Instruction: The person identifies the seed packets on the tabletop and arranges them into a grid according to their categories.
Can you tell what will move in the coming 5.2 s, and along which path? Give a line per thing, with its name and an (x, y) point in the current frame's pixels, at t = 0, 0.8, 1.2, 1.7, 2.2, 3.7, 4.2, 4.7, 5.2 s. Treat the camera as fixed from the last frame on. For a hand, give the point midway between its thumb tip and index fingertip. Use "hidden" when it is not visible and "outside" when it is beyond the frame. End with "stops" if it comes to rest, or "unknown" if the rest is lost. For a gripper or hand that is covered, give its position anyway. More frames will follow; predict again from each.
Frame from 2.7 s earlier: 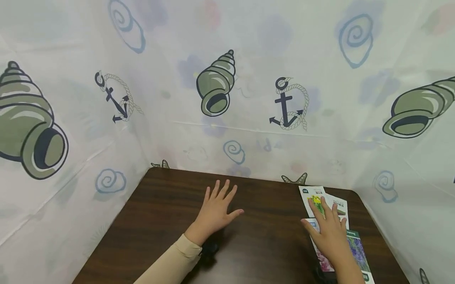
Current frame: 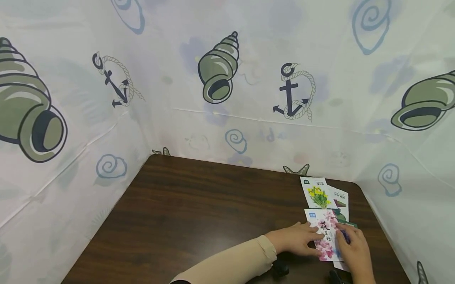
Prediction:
pink blossom seed packet: (325, 234) (303, 234) (295, 231) (282, 227) (271, 219) (236, 196) (226, 187) (223, 183) (223, 183)
left hand: (318, 244) (301, 242) (292, 240) (282, 233) (272, 227) (239, 200) (229, 190) (225, 186) (225, 187)

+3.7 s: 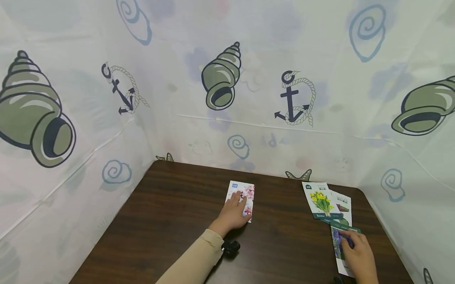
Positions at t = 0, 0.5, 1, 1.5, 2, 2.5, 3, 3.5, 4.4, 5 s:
pink blossom seed packet: (239, 201) (229, 192) (226, 188) stops
lavender seed packet: (349, 252) (349, 252) (349, 252) (349, 252) (346, 251) (342, 253) (338, 252) (328, 248) (315, 242) (306, 238)
left hand: (242, 205) (232, 195) (228, 192) stops
right hand: (335, 234) (335, 235) (335, 235) (336, 235) (332, 237) (329, 238) (321, 238) (311, 237) (300, 238) (290, 235)

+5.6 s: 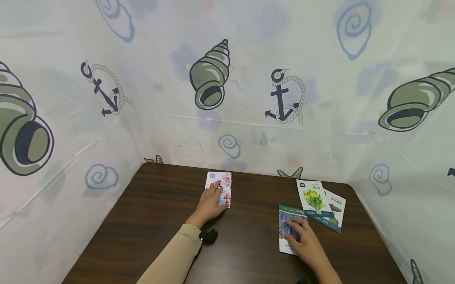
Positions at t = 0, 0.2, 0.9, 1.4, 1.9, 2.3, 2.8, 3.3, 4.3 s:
lavender seed packet: (294, 230) (291, 226) (283, 218) (279, 213) (273, 206) (270, 204) (264, 201) (265, 197) (262, 193)
right hand: (279, 227) (276, 224) (269, 216) (265, 211) (261, 206) (257, 205) stops

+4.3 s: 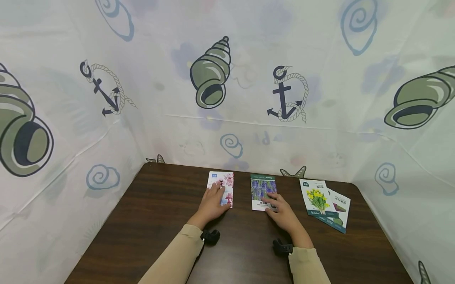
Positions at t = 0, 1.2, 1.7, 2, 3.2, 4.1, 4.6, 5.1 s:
right hand: (257, 203) (266, 197) (280, 193) (290, 193) (314, 198) (313, 201) stops

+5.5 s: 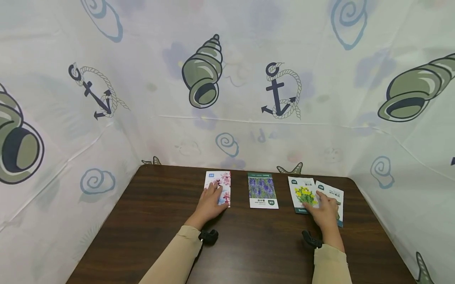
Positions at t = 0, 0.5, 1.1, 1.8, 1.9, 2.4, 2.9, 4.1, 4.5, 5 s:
yellow flower seed packet: (305, 196) (301, 198) (301, 201) (299, 202) (299, 203) (298, 204) (295, 206) (297, 221) (297, 225) (294, 229)
right hand: (305, 198) (301, 204) (295, 200) (287, 203) (286, 203) (284, 204) (281, 204) (282, 220) (282, 224) (279, 228)

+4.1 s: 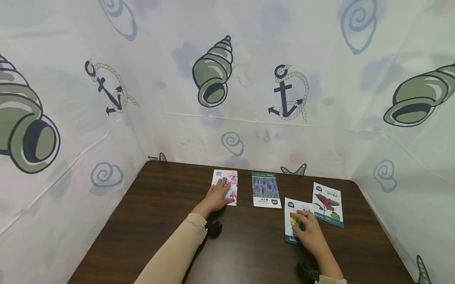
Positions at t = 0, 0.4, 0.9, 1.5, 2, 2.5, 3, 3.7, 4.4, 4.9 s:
yellow flower seed packet: (300, 221) (299, 224) (296, 228) (283, 233) (263, 238) (258, 240) (248, 237) (240, 238) (230, 238) (224, 245)
right hand: (284, 219) (284, 223) (281, 227) (269, 233) (248, 241) (242, 242) (238, 243) (233, 247) (230, 255) (229, 260)

